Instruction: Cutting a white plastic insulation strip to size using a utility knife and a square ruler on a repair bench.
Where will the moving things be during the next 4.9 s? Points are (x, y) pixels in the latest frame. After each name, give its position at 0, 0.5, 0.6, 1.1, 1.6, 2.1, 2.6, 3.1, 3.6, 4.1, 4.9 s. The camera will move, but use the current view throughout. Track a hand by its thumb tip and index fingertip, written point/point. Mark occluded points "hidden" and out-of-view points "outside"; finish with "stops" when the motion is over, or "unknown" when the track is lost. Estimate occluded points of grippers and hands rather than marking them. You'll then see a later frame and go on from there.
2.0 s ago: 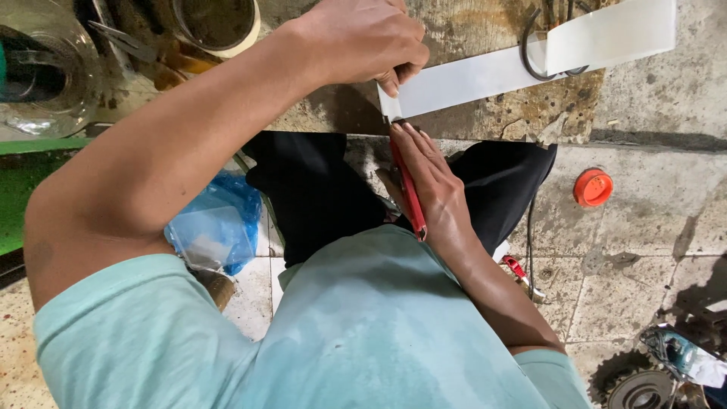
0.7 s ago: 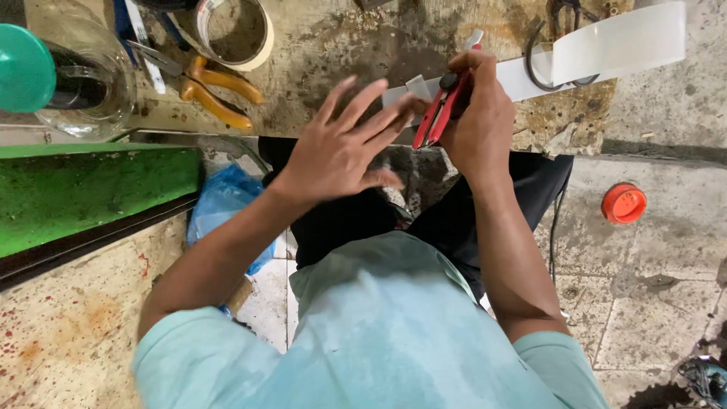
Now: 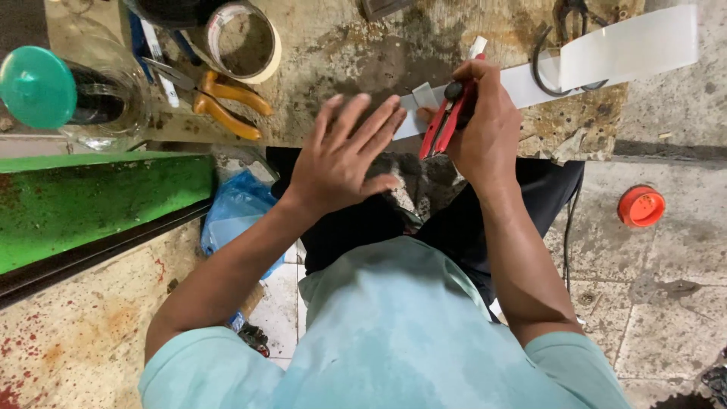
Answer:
red utility knife: (450, 107) (451, 103) (454, 102) (442, 100) (441, 89) (465, 93) (465, 92) (470, 89) (465, 90) stops
small white plastic template piece: (425, 98) (425, 95) (428, 94) (411, 109) (399, 105) (399, 116) (389, 102) (408, 107) stops
left hand: (404, 177)/(405, 115) (405, 164)/(409, 112) (397, 162)/(400, 113) (390, 133)/(408, 105) (402, 169)/(412, 132) (399, 106)/(402, 82) (404, 98)/(402, 77) (383, 124)/(391, 106) (399, 148)/(411, 112) (390, 142)/(409, 113) (388, 137)/(407, 113)
right hand: (421, 106)/(461, 71) (422, 106)/(463, 71) (421, 106)/(465, 70) (414, 104)/(455, 65) (408, 88)/(459, 55) (430, 94)/(463, 59) (420, 103)/(461, 59) (420, 112)/(463, 58) (416, 116)/(459, 59) (414, 118)/(460, 64) (415, 119)/(459, 66)

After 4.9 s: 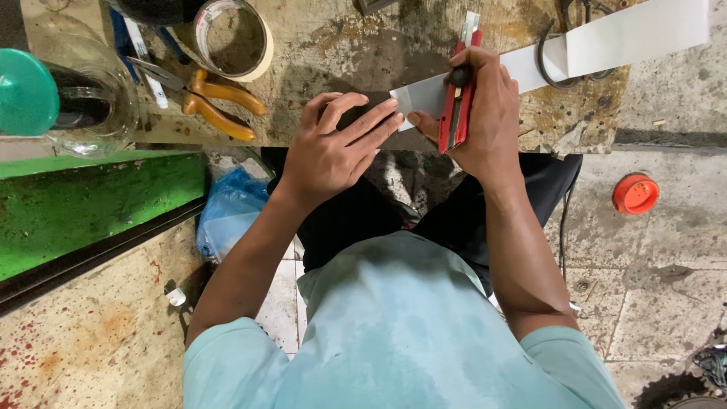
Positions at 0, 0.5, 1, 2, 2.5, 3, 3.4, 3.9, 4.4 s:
red utility knife: (459, 92) (460, 91) (488, 137) (439, 147) (438, 166) (483, 134) (457, 97) (482, 85) (464, 100)
small white plastic template piece: (402, 105) (402, 101) (400, 101) (407, 99) (407, 101) (402, 105) (402, 105) (421, 103) (423, 102)
left hand: (382, 137)/(401, 112) (399, 113)/(398, 108) (395, 116)/(395, 107) (410, 117)/(399, 108) (407, 117)/(395, 107) (398, 114)/(403, 101) (375, 121)/(400, 92) (424, 175)/(426, 109) (417, 170)/(416, 101)
right hand: (409, 117)/(453, 62) (410, 115)/(454, 58) (453, 105)/(473, 78) (402, 151)/(425, 96) (409, 161)/(421, 120) (440, 124)/(458, 93) (398, 114)/(461, 58) (424, 96)/(489, 47) (418, 119)/(468, 63)

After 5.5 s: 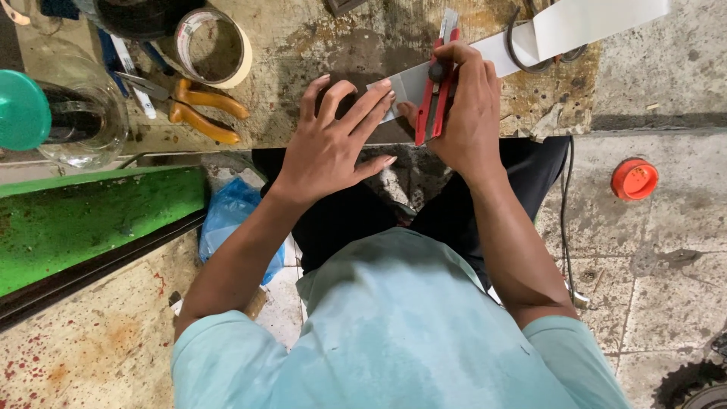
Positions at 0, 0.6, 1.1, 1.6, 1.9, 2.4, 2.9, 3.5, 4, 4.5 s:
red utility knife: (436, 86) (472, 110) (437, 126) (425, 134) (424, 136) (461, 147) (443, 89) (464, 76) (456, 79) (455, 79)
small white plastic template piece: (399, 91) (399, 92) (403, 92) (401, 91) (399, 91) (399, 92) (395, 91) (418, 82) (410, 87) (409, 87)
left hand: (390, 151)/(388, 93) (398, 111)/(390, 94) (390, 104)/(386, 91) (378, 112)/(388, 85) (380, 107)/(387, 85) (392, 101)/(388, 87) (375, 107)/(396, 77) (412, 154)/(415, 81) (412, 147)/(408, 94) (409, 140)/(404, 99)
right hand: (397, 103)/(437, 51) (440, 94)/(454, 84) (404, 131)/(427, 82) (399, 135)/(408, 85) (399, 140)/(412, 87) (427, 137)/(444, 96) (391, 100)/(442, 52) (425, 73)/(456, 42) (411, 97)/(446, 53) (410, 99)/(445, 55)

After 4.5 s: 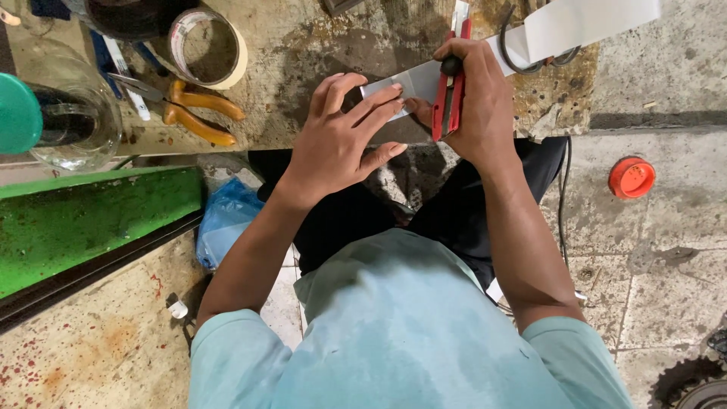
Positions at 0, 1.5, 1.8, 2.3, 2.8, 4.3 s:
red utility knife: (451, 78) (498, 90) (462, 114) (438, 125) (443, 158) (471, 65)
long white plastic strip: (508, 51) (503, 42) (492, 55) (491, 55) (485, 60) (513, 54)
left hand: (405, 141)/(399, 99) (400, 97)/(390, 93) (396, 100)/(388, 101) (389, 109)/(390, 93) (395, 104)/(391, 88) (414, 142)/(410, 105)
right hand: (405, 100)/(440, 53) (464, 80)/(472, 39) (430, 105)/(450, 64) (405, 134)/(425, 79) (414, 159)/(427, 109) (419, 83)/(465, 30)

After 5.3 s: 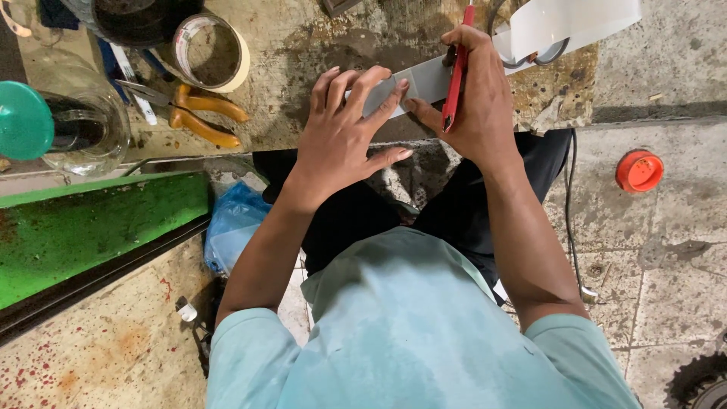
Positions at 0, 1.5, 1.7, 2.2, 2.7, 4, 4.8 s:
red utility knife: (458, 70) (486, 81) (460, 111) (439, 118) (445, 158) (460, 63) (464, 69)
long white plastic strip: (504, 52) (508, 47) (490, 55) (487, 56) (479, 62) (524, 40) (516, 51)
left hand: (405, 147)/(402, 86) (401, 92)/(392, 82) (398, 94)/(396, 79) (386, 106)/(395, 81) (384, 98)/(392, 79) (408, 128)/(415, 101) (404, 147)/(408, 84)
right hand: (407, 100)/(448, 38) (473, 81)/(478, 29) (449, 97)/(447, 62) (420, 111)/(427, 76) (428, 148)/(428, 113) (420, 60)/(463, 23) (420, 85)/(454, 39)

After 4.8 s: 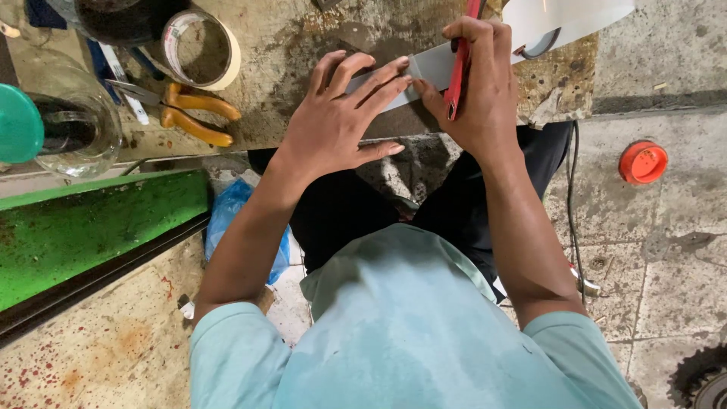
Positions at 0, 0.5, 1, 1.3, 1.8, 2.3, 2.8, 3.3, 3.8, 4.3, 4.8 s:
red utility knife: (461, 62) (462, 62) (461, 63) (460, 64) (455, 66) (455, 98) (440, 113) (441, 136) (465, 72) (439, 50) (453, 43)
long white plastic strip: (516, 43) (515, 44) (514, 45) (514, 45) (510, 45) (478, 49) (476, 52) (471, 47) (484, 42) (500, 38) (522, 34)
small white plastic template piece: (409, 76) (408, 78) (407, 78) (407, 77) (406, 75) (406, 74) (406, 73) (405, 69) (403, 74) (386, 81) (415, 70)
left hand: (400, 143)/(404, 78) (394, 134)/(402, 80) (393, 133)/(402, 81) (393, 134)/(401, 82) (397, 83)/(395, 81) (395, 89)/(395, 72) (391, 87)/(396, 72) (398, 77)/(396, 69) (397, 84)/(392, 71) (367, 74)/(386, 49) (403, 133)/(404, 90)
right hand: (416, 79)/(450, 31) (410, 87)/(449, 33) (405, 86)/(450, 34) (406, 86)/(449, 34) (406, 85)/(445, 34) (448, 98)/(454, 59) (428, 113)/(434, 73) (431, 140)/(434, 97) (436, 91)/(448, 51) (399, 77)/(425, 24) (408, 42)/(453, 4)

